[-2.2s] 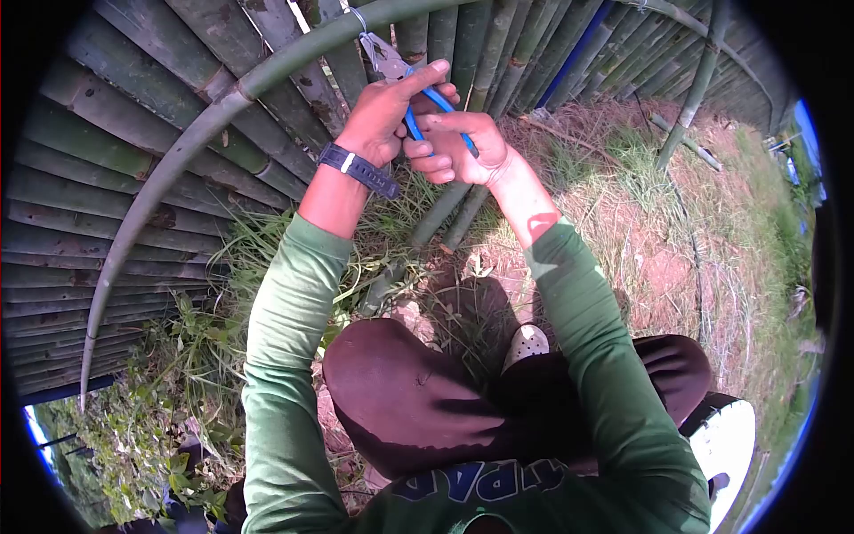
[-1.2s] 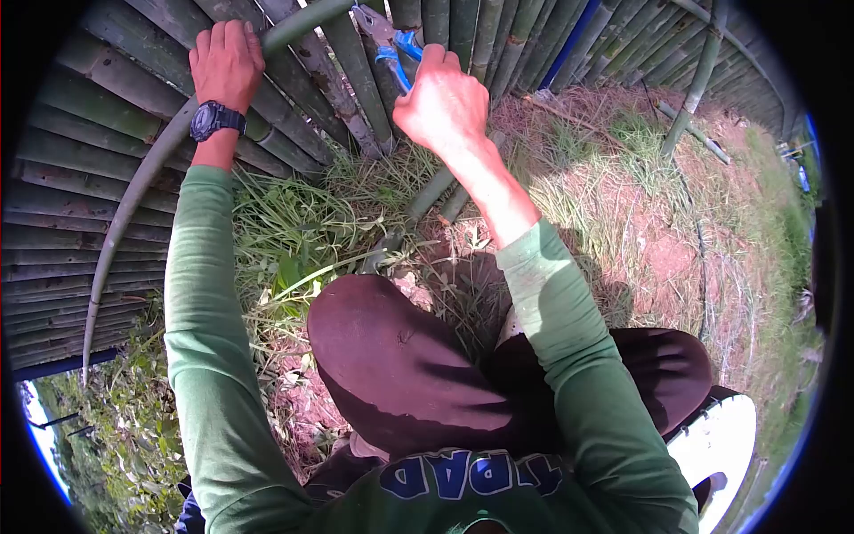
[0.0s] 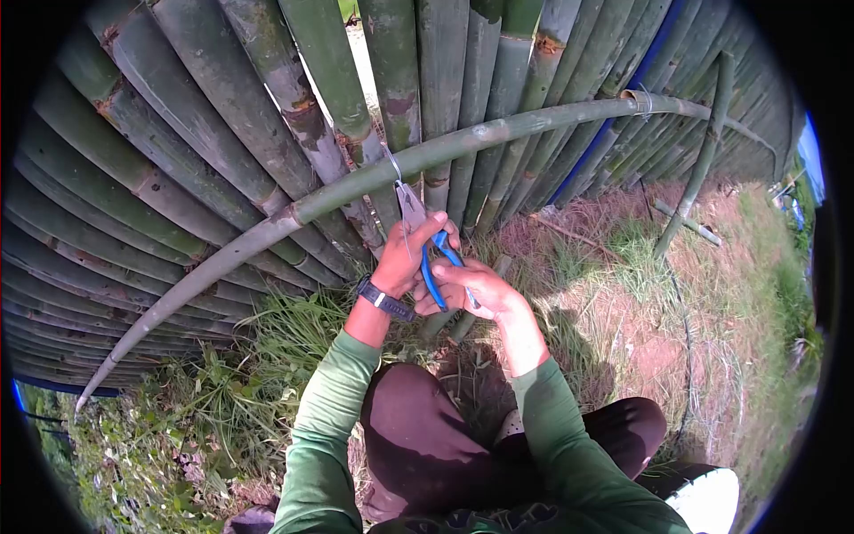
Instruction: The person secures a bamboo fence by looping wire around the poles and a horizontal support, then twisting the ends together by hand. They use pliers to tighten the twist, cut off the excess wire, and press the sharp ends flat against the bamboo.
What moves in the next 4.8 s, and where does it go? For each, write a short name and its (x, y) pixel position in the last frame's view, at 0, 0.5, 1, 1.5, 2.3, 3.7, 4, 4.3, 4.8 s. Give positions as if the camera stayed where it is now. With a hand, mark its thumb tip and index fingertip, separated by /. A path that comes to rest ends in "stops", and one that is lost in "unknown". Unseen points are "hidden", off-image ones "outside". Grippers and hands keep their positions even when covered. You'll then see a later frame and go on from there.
blue-handled pliers: (426, 240) (432, 228) (434, 227) (430, 232) (417, 243) (492, 312) (471, 324) (474, 344) (468, 343)
twisted wire tie: (396, 174) (397, 170) (396, 171) (402, 183) (395, 178) (406, 175) (410, 180) (416, 184) (408, 180)
left hand: (441, 213)/(451, 226) (446, 207)/(451, 214) (419, 222)/(414, 224) (300, 191)/(306, 152) (288, 201)/(307, 153) (424, 191)/(403, 151) (424, 174)/(406, 147) (423, 199)/(409, 143) (404, 195)/(403, 144)
right hand: (438, 269)/(421, 269) (433, 264)/(456, 237) (436, 264)/(459, 244) (438, 275)/(459, 252) (426, 288)/(404, 268) (510, 338)/(492, 317) (501, 342)/(474, 322) (503, 351)/(472, 337) (497, 351)/(463, 335)

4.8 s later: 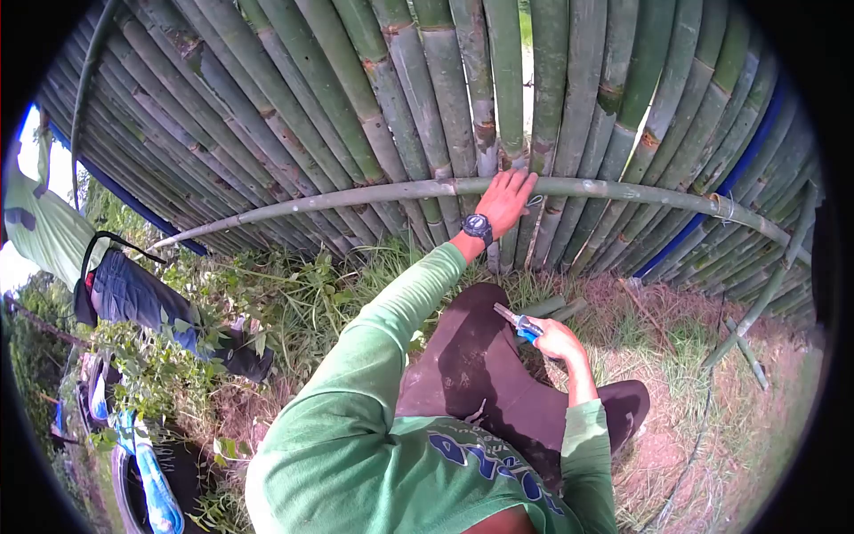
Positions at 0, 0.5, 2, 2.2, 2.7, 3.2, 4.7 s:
blue-handled pliers: (523, 324) (519, 325) (534, 326) (619, 311) (639, 364) (600, 454) hidden
left hand: (525, 204)/(535, 172) (458, 197)/(473, 168) (487, 113)/(468, 83) (588, 260)/(592, 251) (615, 350)/(610, 341) (579, 390)/(579, 397) unknown
right hand: (539, 340)/(522, 318) (527, 337)/(518, 324) (544, 353)/(546, 331) (610, 336)/(622, 324) (626, 368)/(637, 353) (612, 442)/(618, 441) unknown

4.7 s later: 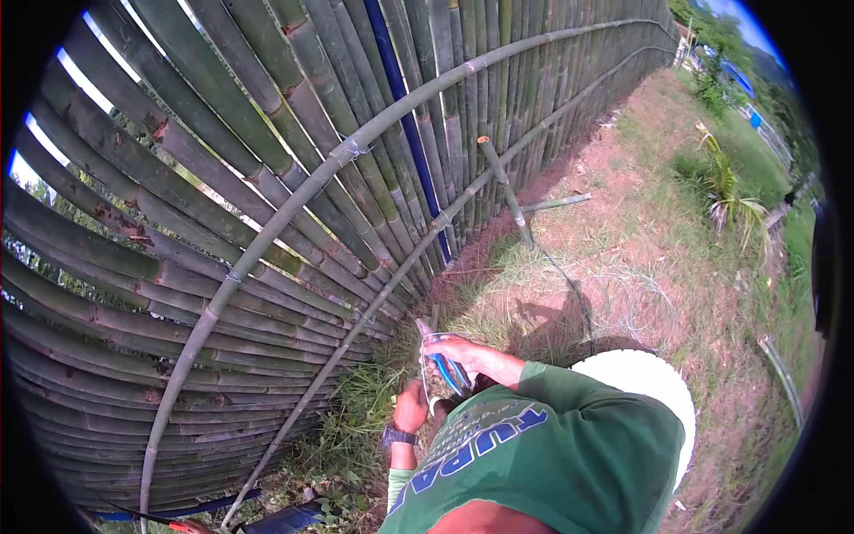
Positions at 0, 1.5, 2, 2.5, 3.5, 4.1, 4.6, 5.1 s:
blue-handled pliers: (438, 356) (448, 365) (445, 371) (427, 375) (352, 424) (292, 443) (297, 463) (313, 455)
folded length of wire: (424, 376) (409, 335) (392, 354) (371, 373) (313, 434) (263, 444) (257, 462) (261, 458)
left hand: (424, 387)/(425, 386) (406, 355)/(405, 352) (412, 369)/(405, 371) (393, 379)/(390, 378) (309, 431)/(309, 426) (248, 449)/(250, 441) (245, 460)/(247, 452) (236, 450)/(239, 444)
right hand: (422, 348)/(422, 351) (412, 351)/(420, 351) (408, 363)/(411, 360) (386, 370)/(390, 368) (323, 427)/(326, 426) (269, 443)/(271, 444) (277, 466)/(279, 467) (288, 457)/(291, 460)

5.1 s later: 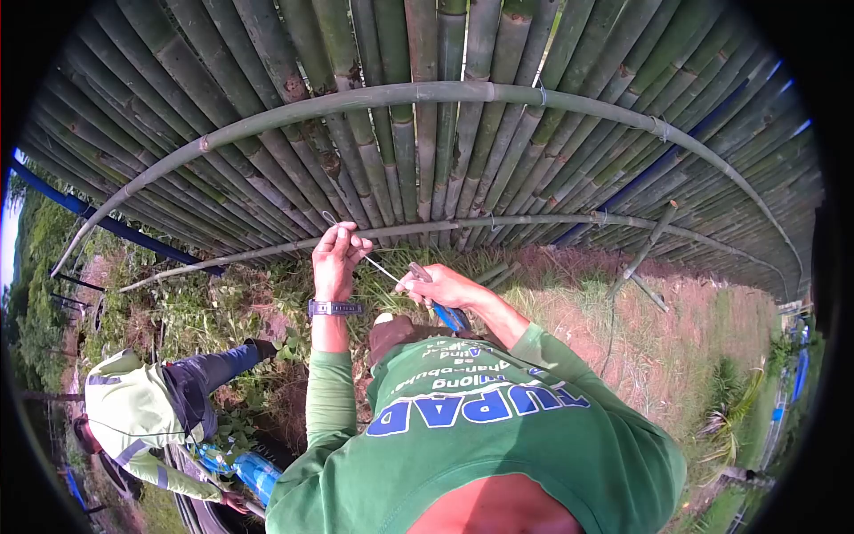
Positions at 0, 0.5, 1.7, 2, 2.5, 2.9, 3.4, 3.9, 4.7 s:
blue-handled pliers: (439, 302) (349, 276) (292, 241) (290, 241) (272, 218) (279, 199) (301, 235) (309, 257) (296, 220)
folded length of wire: (366, 258) (311, 212) (277, 170) (279, 167) (267, 151) (278, 148) (294, 172) (285, 199) (287, 163)
left hand: (342, 226)/(352, 222) (300, 179)/(304, 164) (231, 107)/(242, 84) (238, 101)/(246, 81) (237, 96)/(245, 78) (238, 93)/(245, 74) (261, 162)/(262, 156) (281, 164)/(287, 149) (260, 159)/(272, 141)
right hand: (407, 281)/(398, 286) (330, 251)/(327, 255) (283, 209)/(281, 212) (285, 210)/(282, 210) (268, 184)/(265, 185) (278, 167)/(274, 165) (299, 207)/(294, 208) (301, 229)/(297, 232) (291, 185)/(287, 188)

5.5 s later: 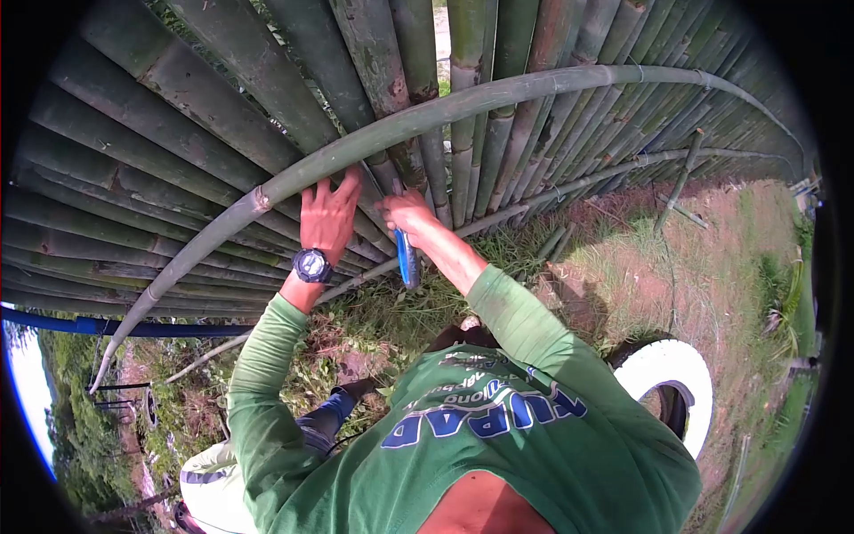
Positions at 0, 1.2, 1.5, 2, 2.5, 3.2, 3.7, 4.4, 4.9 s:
blue-handled pliers: (403, 240) (387, 218) (372, 218) (366, 209) (381, 211) (374, 188) (382, 196) (383, 204) (383, 208)
folded length of wire: (374, 182) (369, 168) (359, 165) hidden hidden hidden hidden (334, 122) (335, 126)
left hand: (345, 197)/(356, 169) (348, 182)/(358, 154) (339, 197)/(350, 172) (302, 134)/(315, 97) (312, 126)/(321, 88) (326, 107)/(316, 92) (324, 109)/(322, 94) (335, 135)/(339, 120) (331, 153)/(335, 144)
right hand: (383, 200)/(376, 205) (369, 170)/(364, 177) (361, 169)/(353, 174) (358, 159)/(350, 162) (365, 164)/(356, 170) (355, 157)/(355, 158) (359, 158)/(354, 160) (365, 166)/(356, 173) (366, 176)/(358, 180)

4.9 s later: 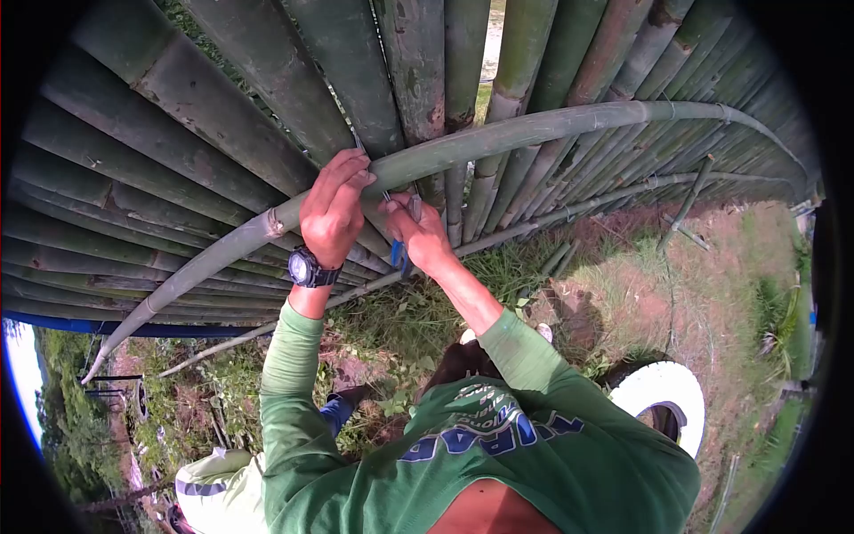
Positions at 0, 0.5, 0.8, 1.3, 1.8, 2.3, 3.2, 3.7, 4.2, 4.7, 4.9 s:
blue-handled pliers: (406, 238) (406, 246) (415, 242) (430, 243) (465, 302) (445, 255) (407, 243) (415, 258) (414, 258) (437, 234) (428, 234)
folded length of wire: (360, 147) (361, 149) (360, 152) (359, 154) (360, 153) (358, 152) (351, 160) (362, 172) (365, 173) (384, 172) (385, 173)
left hand: (356, 180)/(362, 173) (367, 189)/(371, 179) (363, 203)/(367, 178) (374, 191)/(367, 172) (378, 194)/(369, 174) (375, 195)/(359, 167) (371, 194)/(355, 168) stops
right hand: (390, 202)/(380, 205) (390, 203)/(380, 208) (393, 204)/(378, 203) (398, 196)/(375, 196) (460, 290)/(454, 269) (449, 303)/(443, 284) (402, 288)/(408, 242) (415, 303)/(408, 267) (415, 309)/(408, 266) (445, 265)/(436, 232) (436, 257)/(425, 215)

